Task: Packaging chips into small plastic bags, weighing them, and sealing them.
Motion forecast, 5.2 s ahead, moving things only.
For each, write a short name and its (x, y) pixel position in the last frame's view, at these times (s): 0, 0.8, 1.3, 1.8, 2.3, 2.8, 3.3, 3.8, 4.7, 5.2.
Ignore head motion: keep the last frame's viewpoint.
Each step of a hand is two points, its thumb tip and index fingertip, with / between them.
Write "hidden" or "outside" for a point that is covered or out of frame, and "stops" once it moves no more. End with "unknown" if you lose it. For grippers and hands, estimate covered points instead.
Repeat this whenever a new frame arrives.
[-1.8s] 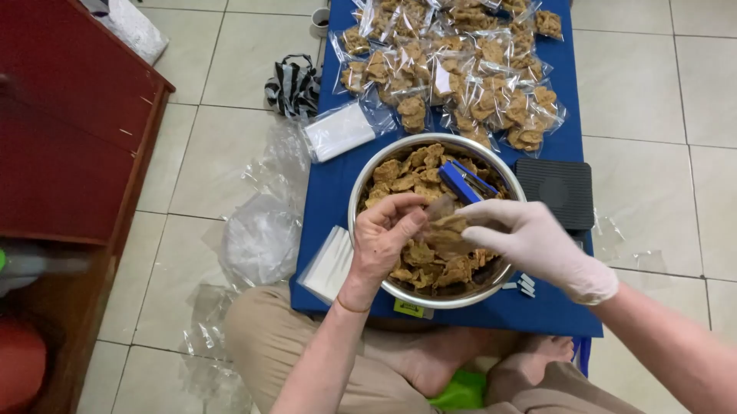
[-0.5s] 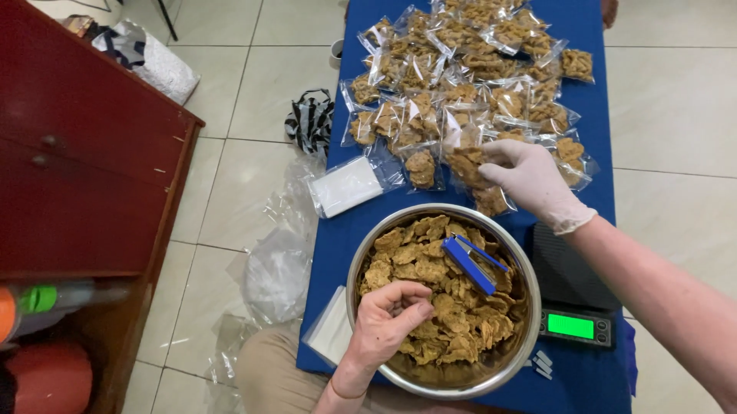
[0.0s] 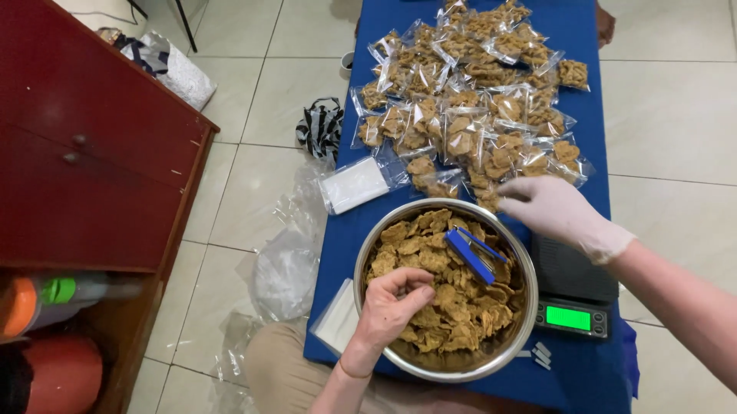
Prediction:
small clear plastic bag: hidden hidden hidden (345, 312) (340, 315) (322, 317) (426, 342) (438, 334) (409, 324) (376, 328)
left hand: (433, 290)/(435, 279) (431, 289)/(434, 280) (339, 282)/(344, 277) (346, 314)/(331, 304) (330, 308)/(333, 309) (318, 314)/(320, 312) (425, 359)/(421, 326) (421, 341)/(419, 350) (388, 314)/(398, 325) (360, 312)/(366, 326)
right hand: (496, 202)/(494, 193) (546, 277)/(557, 265) (542, 291)/(554, 260) (500, 315)/(503, 279) (548, 343)/(545, 315) (493, 350)/(495, 327) (469, 347)/(458, 339) (474, 298)/(462, 280) (425, 303)/(418, 301) (429, 255)/(413, 255)

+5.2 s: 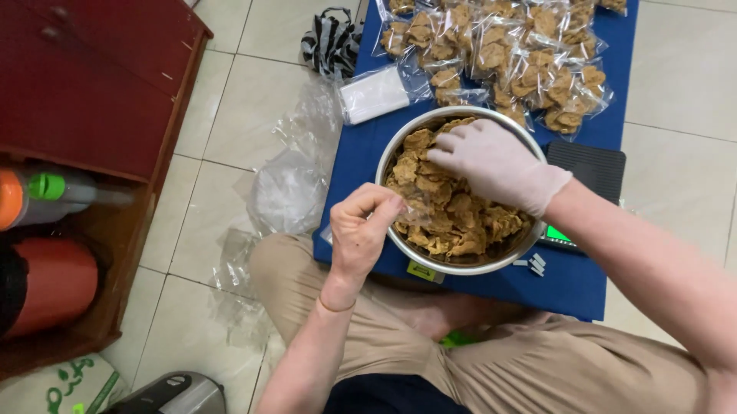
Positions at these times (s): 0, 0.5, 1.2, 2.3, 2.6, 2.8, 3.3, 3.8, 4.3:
small clear plastic bag: (415, 213) (414, 215) (425, 222) (432, 222) (437, 216) (443, 216) (449, 217) (453, 225) (428, 201)
golden-brown chip: hidden hidden hidden hidden (462, 183) (450, 197) (449, 199) (446, 209) (419, 185)
left hand: (400, 198)/(404, 211) (402, 206)/(402, 225) (412, 210)/(412, 232) (418, 214)/(417, 233) (426, 207)/(427, 223) (428, 206)/(431, 220) (438, 215)/(439, 214) (467, 220)/(457, 221) (413, 188)/(416, 177)
right hand: (457, 163)/(441, 161) (464, 186)/(478, 182) (446, 157)/(449, 156) (475, 199)/(475, 207) (457, 192)/(445, 169) (457, 204)/(448, 186) (460, 203)/(456, 193) (458, 207)/(450, 198) (487, 168)/(474, 168)

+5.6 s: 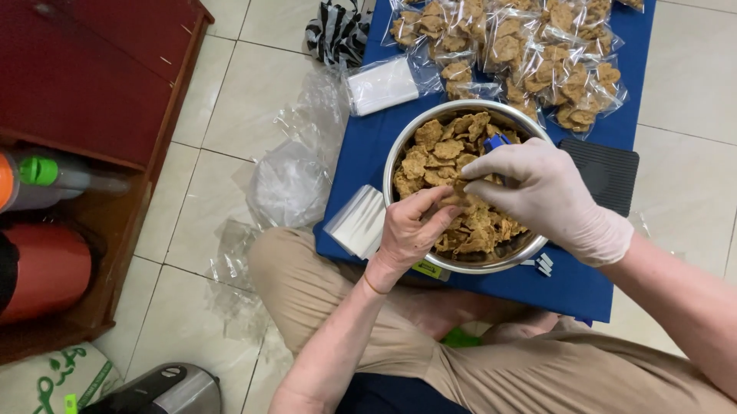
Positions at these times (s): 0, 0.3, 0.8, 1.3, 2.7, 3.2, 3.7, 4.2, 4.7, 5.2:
small clear plastic bag: (449, 204) (445, 203) (445, 208) (433, 183) (440, 200) (447, 207) (449, 209) (447, 209) (447, 210) (444, 200)
golden-brown chip: hidden hidden hidden hidden (472, 167) (463, 188) (465, 196) (453, 201) hidden hidden
left hand: (457, 208)/(452, 189) (457, 207)/(453, 199) (472, 223)/(467, 184) (440, 205)/(437, 184) (454, 217)/(450, 187) (460, 220)/(457, 196) (463, 222)/(461, 200) (466, 219)/(464, 206) (467, 215)/(459, 192) (464, 210)/(454, 184)
right hand: (464, 186)/(461, 176) (452, 197)/(448, 182) (460, 189)/(450, 189) (502, 147)/(489, 136) (484, 179)/(470, 151) (481, 187)/(470, 180) (481, 190)/(470, 185) (468, 205)/(457, 197) (466, 205)/(461, 207) (462, 185)/(445, 177)

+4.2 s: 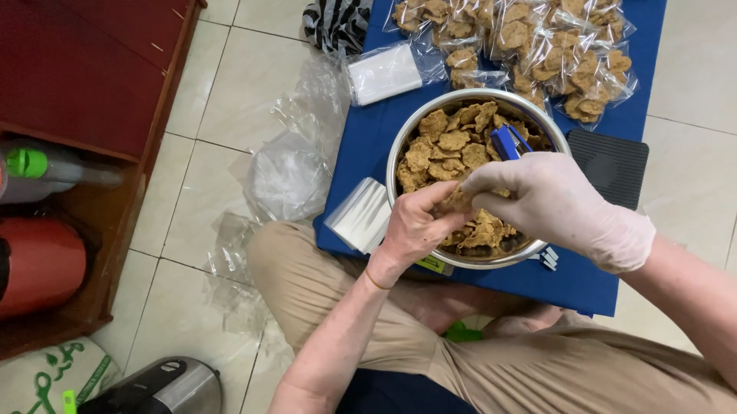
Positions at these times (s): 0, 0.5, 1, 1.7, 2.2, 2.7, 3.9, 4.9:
small clear plastic bag: (454, 204) (453, 205) (451, 195) (442, 202) (451, 201) (458, 208) (546, 159) (624, 182)
golden-brown chip: hidden hidden hidden hidden (494, 163) (470, 190) hidden hidden
left hand: (473, 214)/(471, 200) (474, 210)/(466, 186) (471, 204)/(461, 178) (459, 211)/(443, 185) (469, 214)/(452, 194) (474, 221)/(461, 200) (474, 217)/(453, 166) (483, 226)/(478, 203)
right hand: (476, 199)/(465, 191) (473, 199)/(468, 201) (472, 179)/(454, 171) (491, 178)/(492, 186) (507, 149)/(501, 154) (468, 184)/(478, 185) (575, 153)/(580, 143) (674, 173)/(657, 186)

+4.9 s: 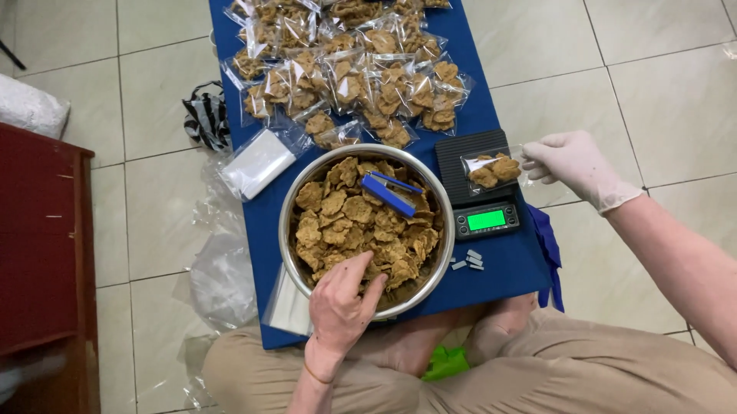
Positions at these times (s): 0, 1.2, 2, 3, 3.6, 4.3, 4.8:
small clear plastic bag: (493, 170) (492, 172) (492, 171) (369, 223) (323, 250) stops
left hand: (382, 273)/(369, 254) (380, 274)/(370, 257) (382, 275)/(369, 257) (364, 271)/(326, 210) (336, 259)/(319, 241) (342, 260)/(326, 249) (337, 260)/(321, 253)
right hand: (525, 147)/(521, 161) (560, 145)/(552, 156) (531, 165)/(531, 169) (395, 215)/(394, 221) (383, 209)/(391, 216) (381, 218)/(389, 219) (386, 220)/(381, 216)

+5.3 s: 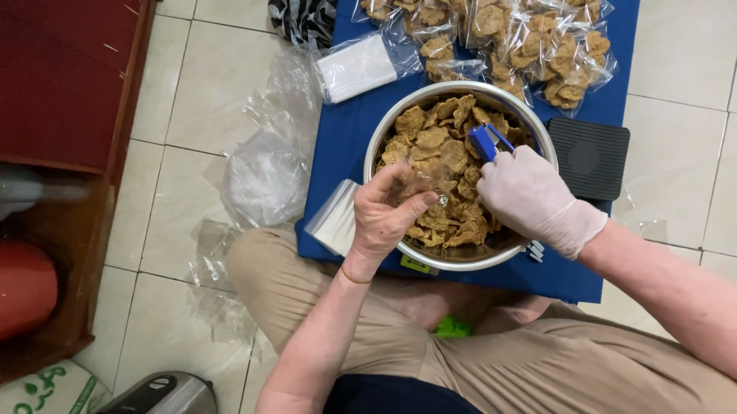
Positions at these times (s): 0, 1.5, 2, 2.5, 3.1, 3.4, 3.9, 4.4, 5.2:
small clear plastic bag: (421, 179) (445, 200) (441, 193) (445, 198) (446, 202) (445, 202) (442, 200) (442, 201) (454, 196)
golden-brown chip: hidden hidden hidden (495, 192) (495, 194) (494, 193) (478, 191) (451, 197) hidden
left hand: (439, 196)/(421, 182) (453, 210)/(449, 183) (458, 220)/(451, 180) (458, 215)/(452, 187) (456, 213)/(456, 186) (456, 215)/(453, 182) (460, 218)/(458, 187) (462, 218)/(458, 190) (458, 215)/(465, 173)
right hand: (482, 183)/(493, 187) (474, 183)/(486, 186) (469, 191)/(460, 177) (463, 200)/(470, 193) (465, 215)/(479, 202) (470, 212)/(474, 204) (456, 201)/(443, 186) (463, 197)/(453, 203) (470, 181)/(469, 194)

